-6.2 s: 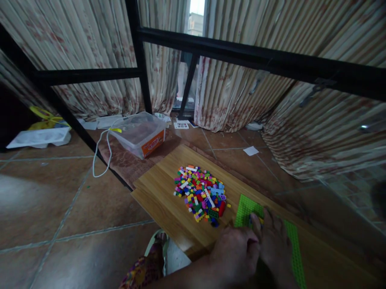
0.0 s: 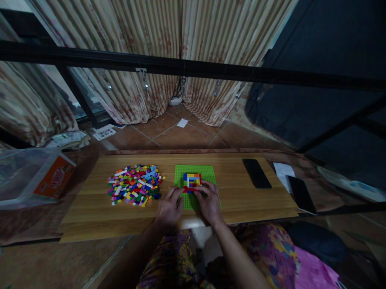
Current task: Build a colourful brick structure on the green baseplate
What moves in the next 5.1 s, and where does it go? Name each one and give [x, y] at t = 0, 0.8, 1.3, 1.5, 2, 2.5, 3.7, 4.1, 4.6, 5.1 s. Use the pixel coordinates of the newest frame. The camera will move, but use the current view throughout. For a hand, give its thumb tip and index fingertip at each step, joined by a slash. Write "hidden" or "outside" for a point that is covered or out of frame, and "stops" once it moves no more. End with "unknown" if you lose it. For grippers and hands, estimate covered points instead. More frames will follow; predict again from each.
left hand: [181, 198]/[184, 190] [184, 200]/[188, 189] [184, 202]/[189, 190] [184, 202]/[189, 190] [184, 203]/[189, 190] [175, 208]/[179, 197] [160, 182]/[163, 181] [186, 186]/[189, 187] [162, 187]/[164, 187] [164, 177]/[165, 180]
right hand: [196, 191]/[194, 190] [196, 190]/[193, 189] [198, 187]/[200, 186] [197, 186]/[199, 188] [197, 187]/[199, 189] [228, 185]/[228, 184] [233, 185]/[231, 183] stops

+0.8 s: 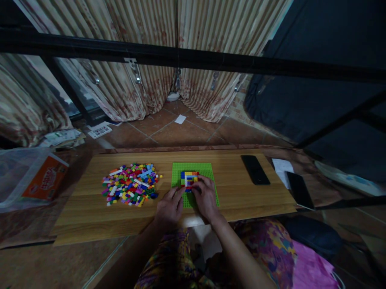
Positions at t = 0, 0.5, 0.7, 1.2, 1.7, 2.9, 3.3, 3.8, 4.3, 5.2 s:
left hand: [182, 199]/[186, 188] [182, 201]/[187, 188] [182, 201]/[187, 188] [182, 201]/[187, 189] [172, 208]/[176, 196] [157, 181]/[161, 180] [184, 185]/[187, 186] [159, 186]/[161, 186] [161, 176]/[163, 179] [195, 185]/[196, 186]
right hand: [194, 188]/[191, 188] [197, 185]/[199, 185] [195, 185]/[197, 186] [195, 185]/[197, 188] [226, 183]/[226, 181] [232, 182]/[230, 181] stops

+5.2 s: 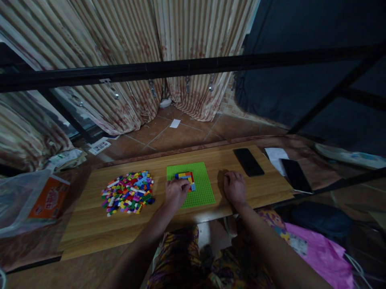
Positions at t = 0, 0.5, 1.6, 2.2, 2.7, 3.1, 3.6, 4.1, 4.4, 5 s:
left hand: [189, 186]/[191, 187] [188, 185]/[190, 187] [189, 187]/[190, 193] [186, 186]/[189, 179] [187, 185]/[187, 178] [189, 185]/[188, 179] [188, 187]/[190, 181] [188, 189]/[192, 184] [171, 192]/[176, 188] [143, 186]/[142, 185]

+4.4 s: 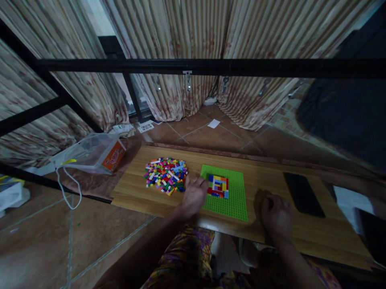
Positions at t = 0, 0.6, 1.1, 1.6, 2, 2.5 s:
left hand: [204, 188]/[209, 186] [181, 172]/[179, 171] [183, 172]/[182, 172] [216, 187]/[217, 189] [222, 190]/[223, 193] [222, 189]/[223, 194]

